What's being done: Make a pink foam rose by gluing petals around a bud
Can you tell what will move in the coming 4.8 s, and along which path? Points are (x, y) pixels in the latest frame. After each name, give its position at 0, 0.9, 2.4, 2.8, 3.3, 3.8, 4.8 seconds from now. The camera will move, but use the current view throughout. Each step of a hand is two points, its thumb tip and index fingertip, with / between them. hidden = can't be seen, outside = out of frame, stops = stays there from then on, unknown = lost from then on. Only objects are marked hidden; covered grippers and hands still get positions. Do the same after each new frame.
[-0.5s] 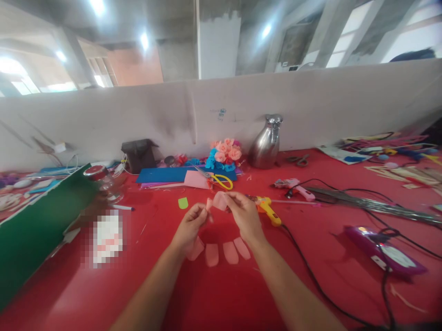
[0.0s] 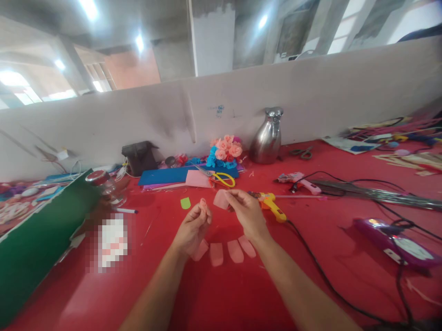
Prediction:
pink foam petal: (222, 200) (214, 199) (209, 202) stops
right hand: (226, 193)/(224, 195) (218, 193)/(216, 198) (220, 200)/(217, 198) (210, 212)/(209, 208) stops

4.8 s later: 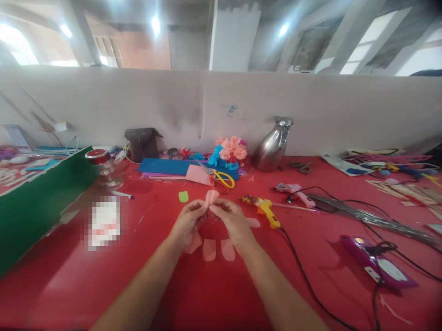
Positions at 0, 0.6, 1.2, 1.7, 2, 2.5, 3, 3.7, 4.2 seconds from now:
right hand: (211, 206)/(209, 203) (212, 206)/(211, 206) (212, 206)/(210, 207) (212, 207)/(211, 207) (216, 205)/(212, 203) (210, 209)/(212, 209) (210, 208)/(211, 211) (214, 208)/(214, 211) (224, 205)/(222, 200)

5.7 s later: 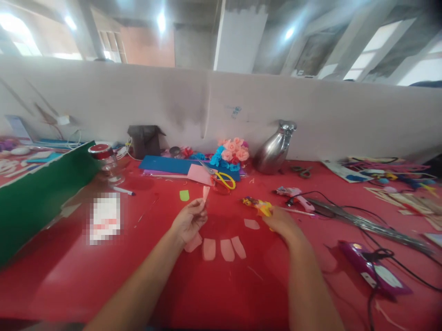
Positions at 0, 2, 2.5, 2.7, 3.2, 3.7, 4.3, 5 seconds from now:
yellow hot glue gun: (264, 209) (236, 202) (244, 199) (237, 203) (236, 207) (240, 207) stops
right hand: (264, 216)/(266, 213) (232, 210)/(233, 207) (239, 205)/(237, 205) (232, 211)/(233, 207) (232, 213)/(230, 207) (235, 213)/(234, 207) stops

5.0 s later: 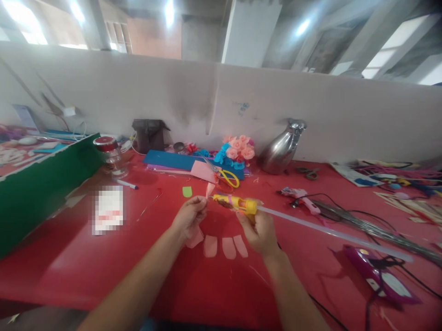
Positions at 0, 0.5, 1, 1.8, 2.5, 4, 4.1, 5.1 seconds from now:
pink foam rose bud: (210, 190) (210, 189) (210, 189) (215, 192) (213, 197) (212, 191) (215, 195) (218, 196)
yellow hot glue gun: (245, 205) (248, 205) (274, 209) (280, 213) stops
left hand: (209, 200)/(204, 203) (209, 199)/(204, 203) (210, 200)/(205, 202) (213, 202)/(209, 204) (214, 202)/(213, 200) (209, 197)/(210, 197) (210, 199)/(211, 199) (215, 205)/(214, 203)
right hand: (240, 212)/(238, 208) (242, 212)/(242, 205) (275, 203)/(281, 210) (213, 200)/(211, 199) (214, 204)/(212, 200) (226, 198)/(227, 189) (221, 201)/(221, 194) (216, 202)/(214, 204)

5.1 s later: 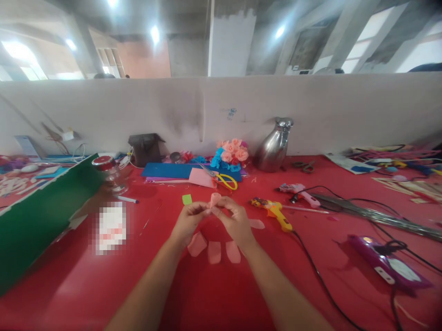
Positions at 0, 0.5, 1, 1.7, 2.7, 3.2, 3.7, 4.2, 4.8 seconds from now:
pink foam rose bud: (215, 200) (214, 213) (214, 211) (215, 201) (213, 202) (213, 201) (217, 207) (216, 220) (211, 199)
left hand: (212, 211)/(212, 208) (210, 211)/(210, 209) (211, 211)/(210, 210) (213, 209)/(210, 210) (212, 210)/(210, 210) (211, 209)/(210, 209) (214, 212)/(213, 211) (215, 223)/(216, 222) (209, 208)/(208, 208)
right hand: (212, 207)/(211, 209) (212, 211)/(206, 208) (212, 211)/(207, 210) (219, 204)/(222, 192) (218, 208)/(216, 198) (221, 207)/(218, 198) (218, 211)/(214, 203) (211, 228)/(208, 219) (223, 201)/(217, 200)

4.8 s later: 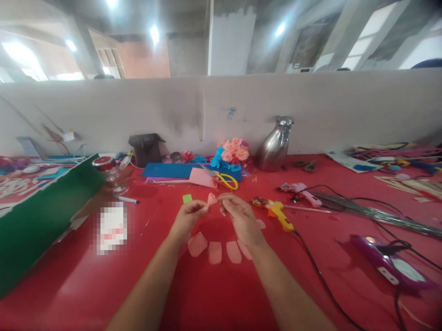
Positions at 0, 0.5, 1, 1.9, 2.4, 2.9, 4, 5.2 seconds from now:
pink foam rose bud: (211, 200) (209, 196) (200, 194) (203, 194) (197, 190) (202, 193) (204, 194) (196, 209)
pink foam petal: (198, 243) (198, 243) (198, 243) (196, 244) (196, 239) (208, 215) (216, 202) (206, 215)
left hand: (210, 208)/(209, 209) (209, 206)/(208, 205) (200, 203)/(197, 203) (202, 204)/(201, 204) (197, 200)/(194, 203) (207, 206)/(207, 203) (205, 202)/(204, 204) (209, 210)/(204, 215)
right hand: (224, 201)/(217, 201) (214, 211)/(211, 206) (202, 235)/(199, 237) (203, 247)/(195, 255) (199, 234)/(197, 238) (209, 212)/(209, 214) (217, 202)/(218, 206) unknown

